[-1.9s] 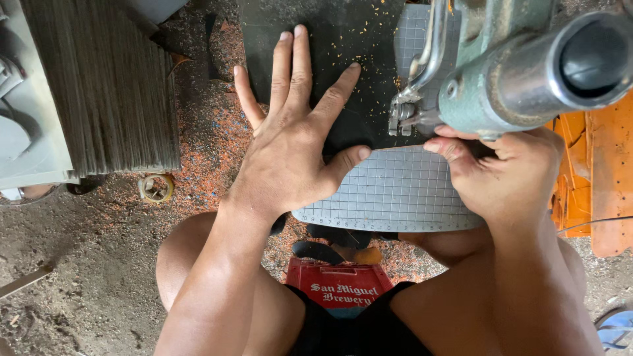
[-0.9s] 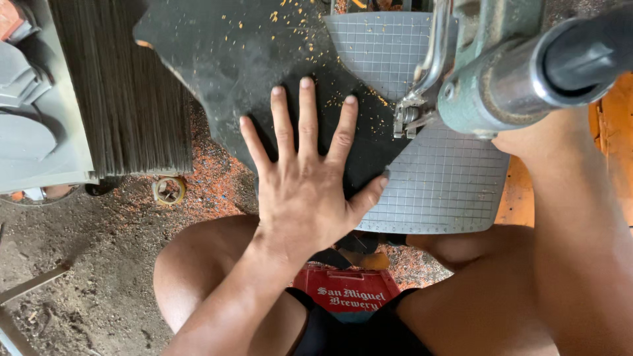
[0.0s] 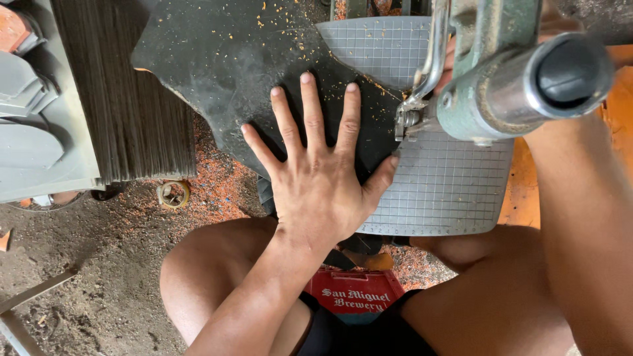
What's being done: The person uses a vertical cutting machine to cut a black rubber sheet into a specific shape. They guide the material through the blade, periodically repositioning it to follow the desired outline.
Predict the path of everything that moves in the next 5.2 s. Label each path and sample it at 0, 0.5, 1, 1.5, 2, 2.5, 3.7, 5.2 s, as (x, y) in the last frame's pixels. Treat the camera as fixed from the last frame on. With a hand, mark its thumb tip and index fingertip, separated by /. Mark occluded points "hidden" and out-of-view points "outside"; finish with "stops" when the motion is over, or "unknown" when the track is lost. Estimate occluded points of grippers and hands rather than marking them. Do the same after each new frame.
large black rubber sheet: (262, 77) (263, 74) (261, 165) (308, 257) (322, 263) (321, 259) (332, 244) (334, 217)
left hand: (393, 162)/(348, 87) (398, 153)/(356, 75) (179, 128)/(132, 104) (244, 284)/(233, 260) (259, 293)/(247, 279) (257, 287)/(248, 277) (273, 282)/(264, 270) (266, 250)/(257, 235)

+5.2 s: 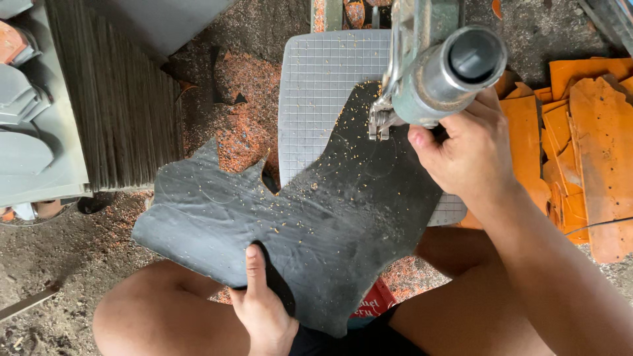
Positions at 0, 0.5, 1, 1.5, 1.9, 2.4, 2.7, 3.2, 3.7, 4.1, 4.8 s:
large black rubber sheet: (316, 218) (330, 214) (343, 216) (351, 211) (355, 202) (358, 199) (359, 196) (362, 194) (362, 189) (370, 185) (366, 178)
left hand: (251, 252)/(243, 239) (273, 259)/(274, 243) (306, 269)/(318, 251) (320, 266)/(329, 246) (333, 257)/(342, 237) (308, 299)/(295, 242) (288, 264)/(311, 218) (295, 261)/(317, 215) (316, 267)/(326, 218) (346, 275)/(342, 224) (379, 272)/(362, 219)
right hand: (417, 123)/(418, 115) (409, 103)/(418, 97) (401, 221)/(426, 181) (412, 191)/(411, 163) (416, 170)/(415, 144) (383, 251)/(396, 219) (396, 246)/(397, 219) (410, 240)/(400, 213) (422, 225)/(407, 204) (442, 201)/(420, 186) (441, 168)/(420, 154)

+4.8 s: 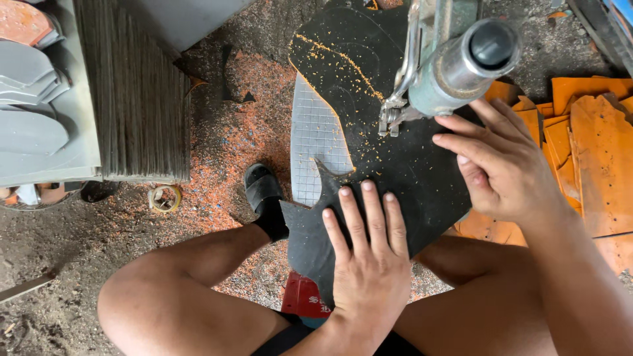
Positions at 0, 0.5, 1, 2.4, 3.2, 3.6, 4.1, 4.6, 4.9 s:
large black rubber sheet: (391, 158) (396, 155) (402, 144) (401, 127) (392, 105) (387, 94) (382, 94) (382, 89) (381, 84)
left hand: (398, 244)/(385, 196) (419, 230)/(402, 185) (426, 297)/(412, 241) (445, 312)/(432, 306) (308, 161)/(278, 111) (320, 181)/(284, 135) (316, 170)/(288, 130) (315, 159)/(289, 118) (314, 153)/(290, 114)
right hand: (459, 150)/(441, 137) (476, 127)/(465, 103) (440, 142)/(488, 105) (429, 159)/(460, 123) (411, 190)/(445, 137) (421, 178)/(445, 123) (420, 174)/(445, 113) (421, 166)/(450, 106) (420, 162)/(451, 106)

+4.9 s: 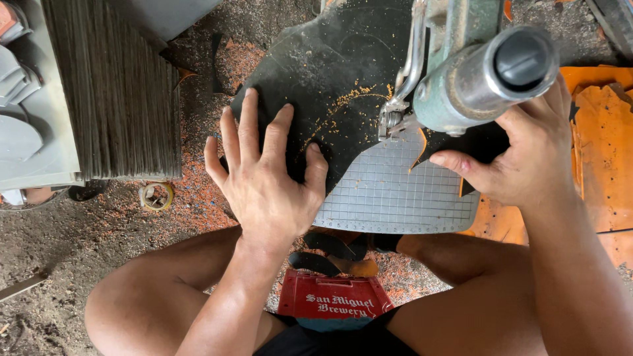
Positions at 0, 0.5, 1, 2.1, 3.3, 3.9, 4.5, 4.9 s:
large black rubber sheet: (388, 74) (404, 46) (482, 54) (482, 116) (380, 216) (355, 238) (332, 236) (333, 234)
small curved black rubber piece: hidden (342, 117) (336, 109) (292, 127) hidden hidden hidden hidden
left hand: (313, 151)/(286, 108) (312, 116)/(291, 73) (335, 157)/(289, 122) (309, 161)/(246, 157) (333, 269)/(382, 229) (308, 298)/(361, 267) (287, 284)/(334, 253) (284, 279)/(335, 252)
right hand: (430, 160)/(466, 98) (432, 137)/(476, 74) (462, 148)/(587, 89) (505, 195)/(523, 172) (492, 214)/(510, 167) (461, 185)/(497, 135) (380, 237)/(382, 198) (432, 177)/(464, 123)

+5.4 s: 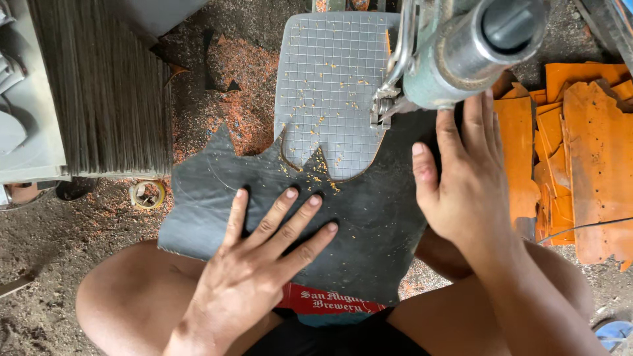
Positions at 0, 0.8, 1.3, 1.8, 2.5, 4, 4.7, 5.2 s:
large black rubber sheet: (331, 208) (337, 206) (346, 195) (347, 197) (349, 195) (343, 197) (341, 196) (320, 193)
left hand: (277, 259)/(329, 227) (289, 264)/(332, 228) (309, 258)/(346, 219) (312, 260)/(345, 222) (312, 254)/(347, 218) (314, 273)/(332, 217) (280, 187)/(294, 151) (350, 286)/(278, 223)
right hand: (419, 147)/(445, 98) (423, 133)/(426, 95) (429, 118)/(427, 93) (443, 126)/(437, 123) (440, 126)/(437, 115) (446, 130)/(443, 119) (432, 170)/(431, 150) (422, 248)/(430, 180)

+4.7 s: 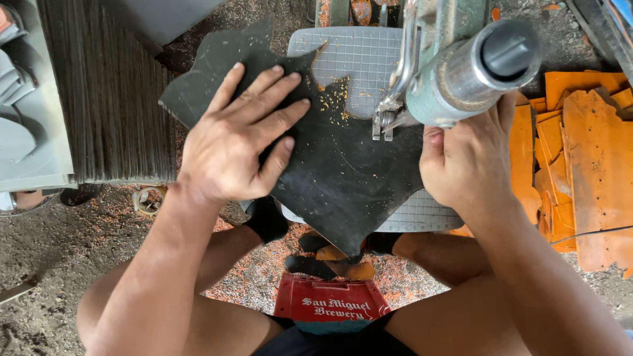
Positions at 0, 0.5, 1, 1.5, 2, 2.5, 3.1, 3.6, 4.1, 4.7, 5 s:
large black rubber sheet: (346, 153) (327, 145) (330, 142) (328, 133) (332, 128) (338, 121) (358, 121) (389, 125) (387, 130) (386, 127) (384, 122)
left hand: (287, 141)/(300, 106) (358, 233)/(287, 171) (372, 231)/(294, 167) (365, 224)/(293, 151) (354, 215)/(294, 136) (352, 208)/(294, 124) (328, 188)/(281, 106) (365, 235)/(329, 181) (378, 264)/(344, 194) (377, 255)/(345, 184) (375, 248)/(344, 179)
right hand: (433, 128)/(432, 107) (427, 200)/(432, 129) (433, 208)/(450, 145) (425, 213)/(454, 154) (417, 207)/(449, 155) (415, 204)/(439, 144) (473, 128)/(487, 98) (438, 244)/(478, 219) (445, 285)/(456, 240) (426, 278)/(433, 247) (424, 276)/(431, 243)

